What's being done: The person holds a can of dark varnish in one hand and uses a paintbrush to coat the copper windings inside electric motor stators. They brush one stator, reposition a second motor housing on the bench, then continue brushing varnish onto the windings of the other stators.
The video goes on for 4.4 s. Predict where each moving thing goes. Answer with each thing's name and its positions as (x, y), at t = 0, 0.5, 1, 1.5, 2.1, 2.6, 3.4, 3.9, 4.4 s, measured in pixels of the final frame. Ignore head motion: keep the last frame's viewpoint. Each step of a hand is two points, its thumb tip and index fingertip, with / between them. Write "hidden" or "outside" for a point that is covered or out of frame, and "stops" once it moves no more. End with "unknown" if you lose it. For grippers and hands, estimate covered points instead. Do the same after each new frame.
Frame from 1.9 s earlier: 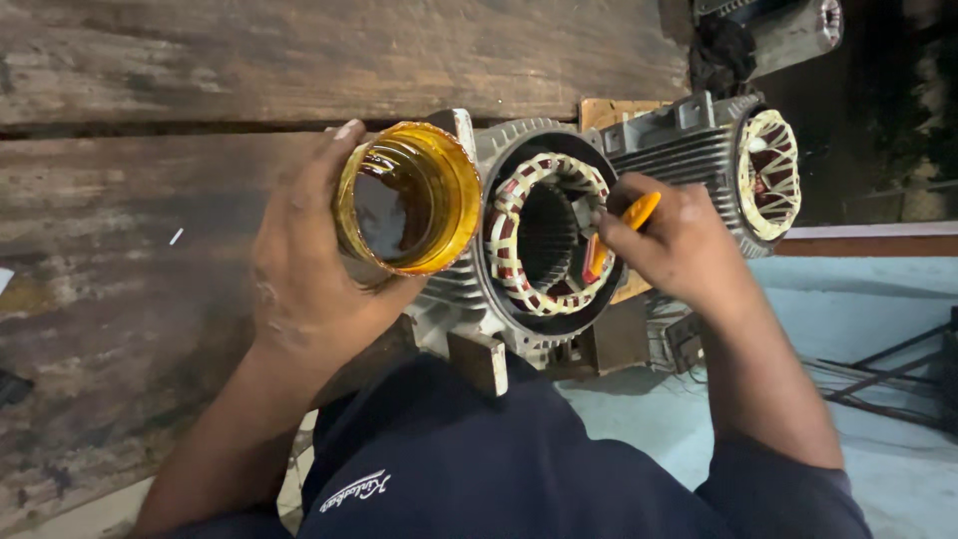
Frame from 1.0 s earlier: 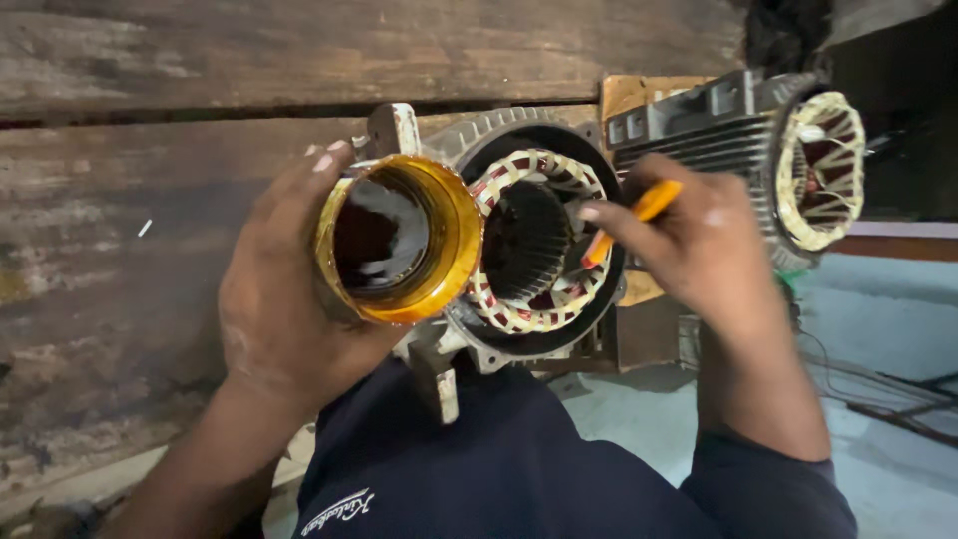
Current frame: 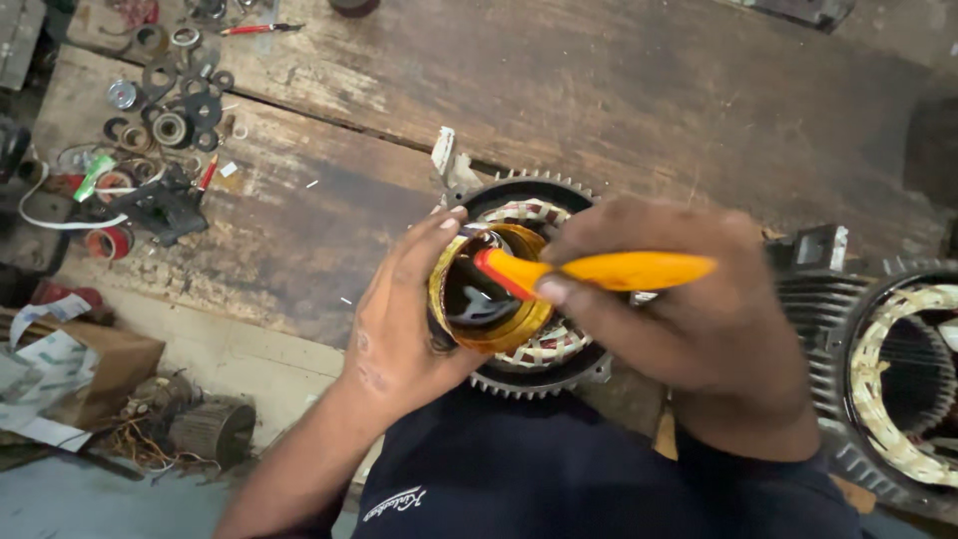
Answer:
amber varnish can: (488, 287) (466, 277) (454, 273) (396, 260) (387, 271) (389, 272) (398, 261) (349, 275) (297, 302)
orange-handled paintbrush: (569, 274) (636, 227) (638, 302) (632, 330) (575, 323) (560, 301) (572, 294) (564, 296) (546, 286)
left hand: (496, 330)/(444, 222) (467, 324)/(418, 221) (464, 319)/(409, 213) (447, 305)/(347, 216) (438, 296)/(357, 202) (433, 296)/(370, 215) (443, 290)/(358, 206) (417, 318)/(297, 243) (368, 338)/(218, 291)
right hand: (560, 288)/(566, 261) (667, 247)/(686, 208) (687, 350)/(664, 328) (676, 337)/(674, 322) (581, 328)/(575, 315) (565, 302)/(561, 300) (595, 285)/(585, 283) (575, 292)/(560, 284) (567, 293)/(552, 287)

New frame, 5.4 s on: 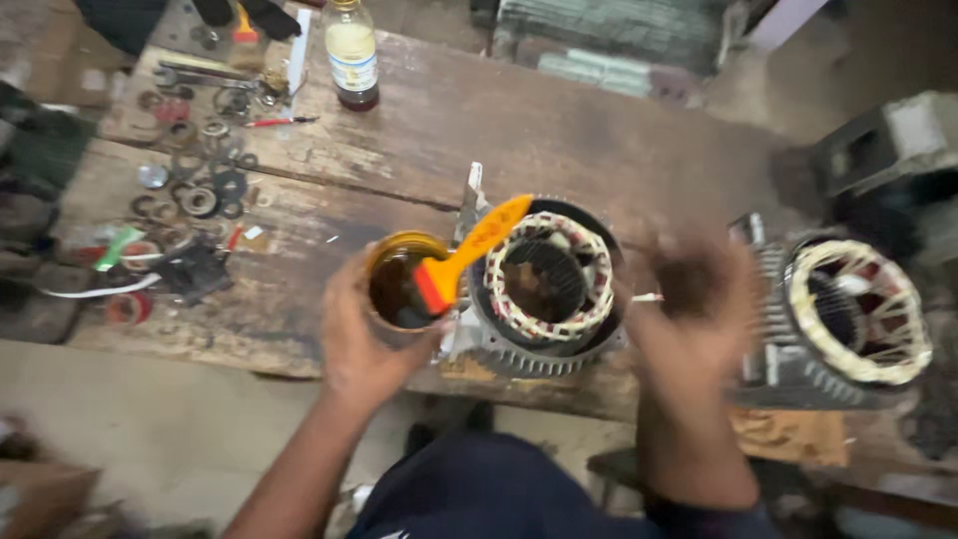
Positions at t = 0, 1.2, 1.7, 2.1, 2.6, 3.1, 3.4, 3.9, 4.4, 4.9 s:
finned motor stator with cream and white windings: (831, 314) (831, 314) (831, 314) (831, 314) (801, 332) (821, 311) (854, 270) (807, 256) (781, 206) (769, 197)
right hand: (624, 284)/(695, 237) outside unknown

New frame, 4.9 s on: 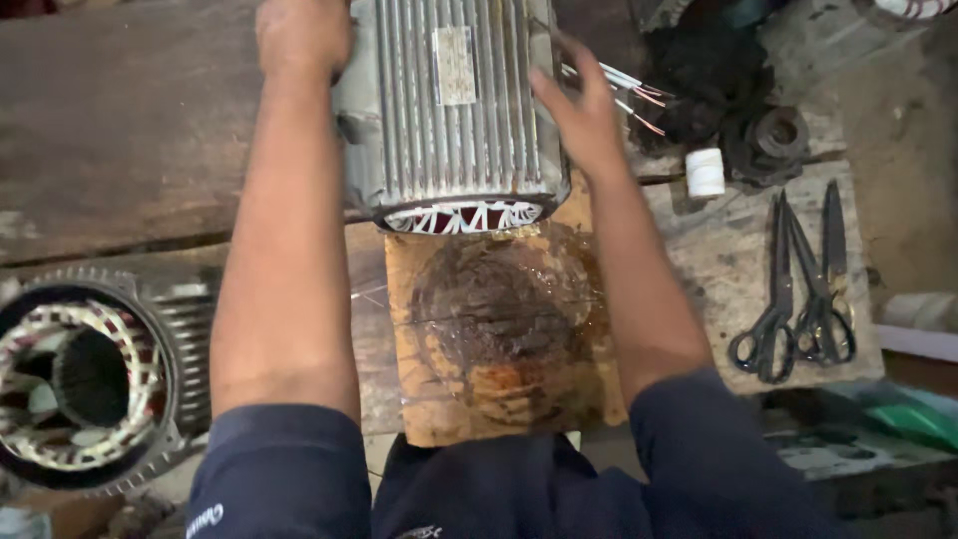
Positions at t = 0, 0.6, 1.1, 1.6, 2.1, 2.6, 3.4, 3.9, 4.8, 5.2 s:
finned motor stator with cream and white windings: (454, 105) (447, 101) (439, 89) (439, 91) (450, 69) (402, 72) (418, 55) (409, 38) (424, 125) (424, 125)
varnish-stained cardboard sheet: (501, 322) (501, 322) (501, 322) (501, 322) (501, 322) (501, 322) (530, 311) (529, 294) (529, 336) (492, 319)
left hand: outside outside outside (317, 119)/(313, 101) (322, 46)/(320, 27) (263, 62)/(264, 43) (448, 132)/(387, 60) (467, 156)/(428, 34) (454, 384)/(426, 333) (420, 410)/(381, 367)
right hand: (532, 77)/(562, 38) (585, 126)/(573, 117) (581, 100)/(564, 101) (578, 104)/(562, 106) (575, 80)/(563, 82) (507, 124)/(525, 119) (540, 112)/(556, 92) (489, 203)/(502, 170) (607, 312)/(641, 279) (576, 334)/(603, 290)

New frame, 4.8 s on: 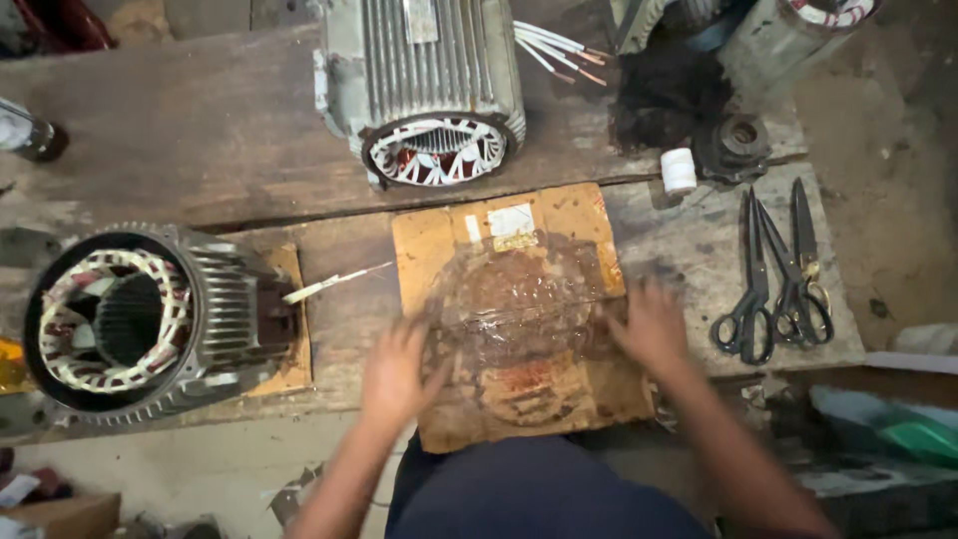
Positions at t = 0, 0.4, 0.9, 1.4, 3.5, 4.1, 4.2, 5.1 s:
finned motor stator with cream and white windings: (427, 82) (427, 82) (427, 82) (427, 82) (424, 79) (425, 72) (424, 79) (429, 60)
varnish-stained cardboard sheet: (521, 314) (488, 304) (482, 304) (486, 304) (484, 295) stops
left hand: (450, 358)/(425, 308) (418, 393)/(383, 348) (364, 280)/(347, 235) (296, 207)/(294, 203) (345, 160)/(330, 169) (345, 28)/(355, 38) (335, 27)/(350, 37) (370, 27)/(347, 22)
right hand: (598, 304)/(629, 273) (569, 326)/(594, 285) (555, 321)/(574, 282) (565, 339)/(578, 306) (390, 4)/outside (435, 65)/(465, 34) (433, 72)/(460, 39) (480, 33)/(487, 19)

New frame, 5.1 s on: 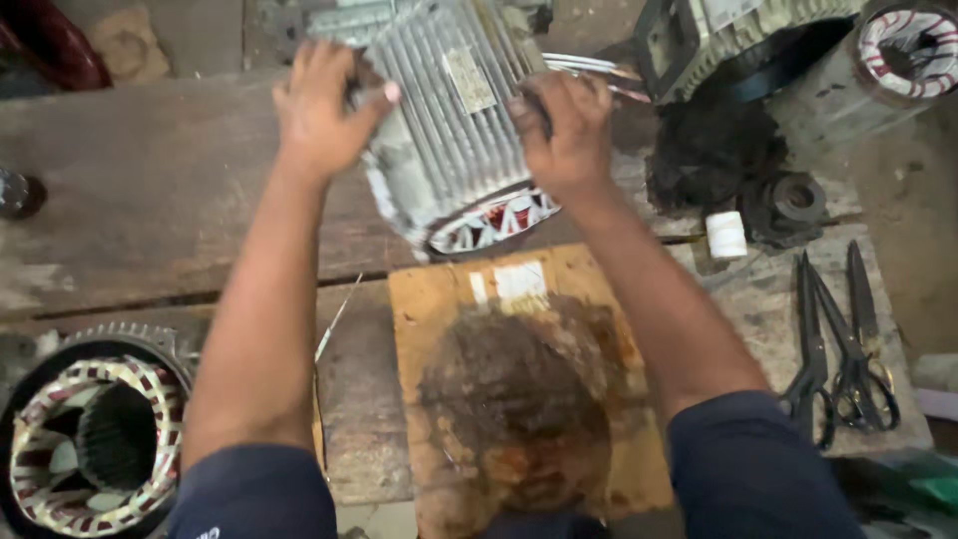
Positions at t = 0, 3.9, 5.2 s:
finned motor stator with cream and white windings: (457, 120) (500, 152) (525, 124)
varnish-stained cardboard sheet: (527, 389) (517, 379) (519, 437)
left hand: (392, 89)/(365, 81) (450, 328)/(429, 284) unknown
right hand: (520, 99)/(526, 82) (572, 78)/(606, 68) outside

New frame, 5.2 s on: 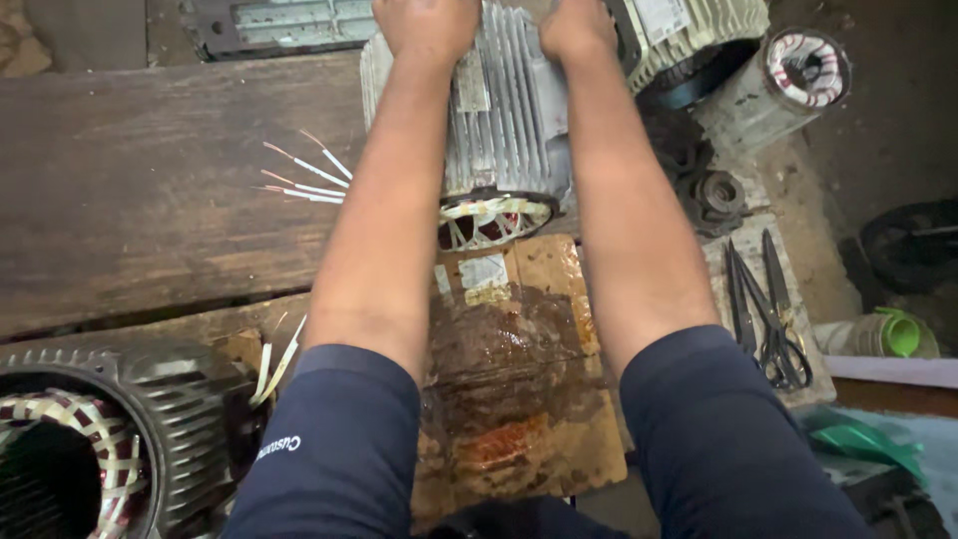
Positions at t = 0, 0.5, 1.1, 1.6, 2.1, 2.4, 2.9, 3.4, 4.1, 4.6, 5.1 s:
finned motor stator with cream and white windings: (479, 127) (487, 130) (507, 188) (479, 270) (505, 303) (510, 308) stops
right hand: (550, 10)/outside (558, 27)/(575, 1) (599, 114)/(639, 60) (592, 337)/(624, 320) (596, 371)/(634, 351) (627, 378)/(655, 348) (357, 409)/(349, 382) (379, 301)/(385, 256) (361, 350)/(414, 310) (356, 347)/(377, 323) (227, 315)/(218, 301)

